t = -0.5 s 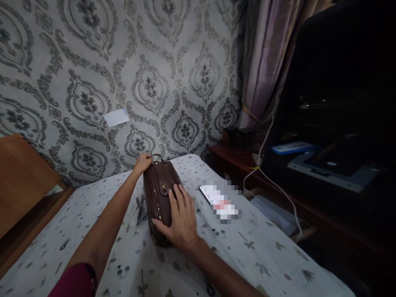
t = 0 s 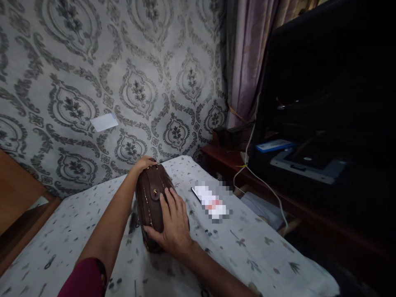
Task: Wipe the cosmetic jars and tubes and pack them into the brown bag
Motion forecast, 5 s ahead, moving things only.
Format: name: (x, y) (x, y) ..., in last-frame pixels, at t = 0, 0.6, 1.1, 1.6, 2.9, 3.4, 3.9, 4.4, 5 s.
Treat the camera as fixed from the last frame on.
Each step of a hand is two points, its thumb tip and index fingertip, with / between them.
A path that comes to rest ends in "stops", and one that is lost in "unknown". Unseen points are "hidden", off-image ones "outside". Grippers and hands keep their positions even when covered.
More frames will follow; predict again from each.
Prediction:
left hand: (158, 161)/(157, 163) (153, 155)/(152, 159) (156, 162)/(151, 164) (155, 162)/(152, 165) unknown
right hand: (146, 224)/(159, 194) (145, 224)/(159, 195) (146, 224)/(159, 195) (148, 224)/(156, 197) stops

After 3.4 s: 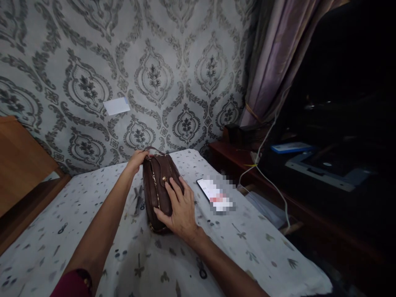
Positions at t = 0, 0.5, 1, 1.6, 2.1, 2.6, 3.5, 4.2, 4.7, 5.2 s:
left hand: (151, 152)/(151, 156) (169, 162)/(167, 160) (166, 154)/(163, 156) (170, 156)/(164, 159) (150, 159)/(148, 161) unknown
right hand: (157, 206)/(164, 183) (157, 207)/(164, 184) (157, 207)/(164, 186) (156, 206)/(163, 184) (157, 205)/(159, 189) (156, 205)/(158, 189) (157, 208)/(159, 191) (156, 209)/(158, 190) (158, 211)/(166, 187) (157, 211)/(163, 189)

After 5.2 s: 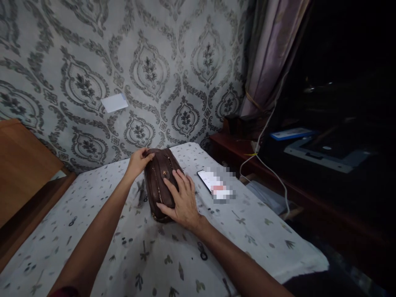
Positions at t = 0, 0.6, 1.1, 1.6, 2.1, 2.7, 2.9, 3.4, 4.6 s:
left hand: (154, 155)/(153, 155) (151, 156)/(149, 162) (161, 158)/(159, 156) unknown
right hand: (158, 201)/(163, 181) (159, 200)/(157, 185) (160, 202)/(164, 181) (162, 198)/(167, 180) (162, 198)/(167, 180) (162, 199)/(161, 184) (163, 199)/(160, 184) (163, 198)/(160, 184) (167, 203)/(167, 187)

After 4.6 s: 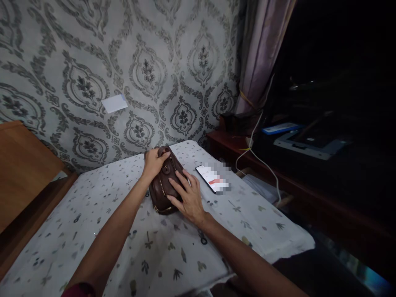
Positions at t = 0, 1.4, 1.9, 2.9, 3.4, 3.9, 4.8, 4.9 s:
left hand: (169, 153)/(167, 158) (155, 161)/(150, 167) (157, 164)/(152, 172) (173, 159)/(170, 162) (177, 166)/(174, 169) (157, 172)/(160, 170) (154, 169)/(153, 174) (154, 169)/(153, 174)

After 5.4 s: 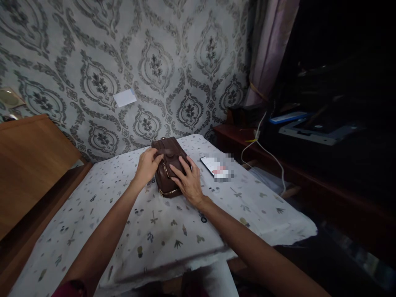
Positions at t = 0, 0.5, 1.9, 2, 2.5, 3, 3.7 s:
left hand: (161, 155)/(159, 160) (163, 158)/(162, 162) (179, 151)/(176, 153) (179, 152)/(176, 153) (180, 159)/(179, 159) (180, 160)/(179, 160) (180, 167)/(182, 166)
right hand: (173, 176)/(169, 166) (173, 176)/(169, 165) (176, 178)/(178, 165) (175, 178)/(178, 165) (174, 176)/(187, 155) stops

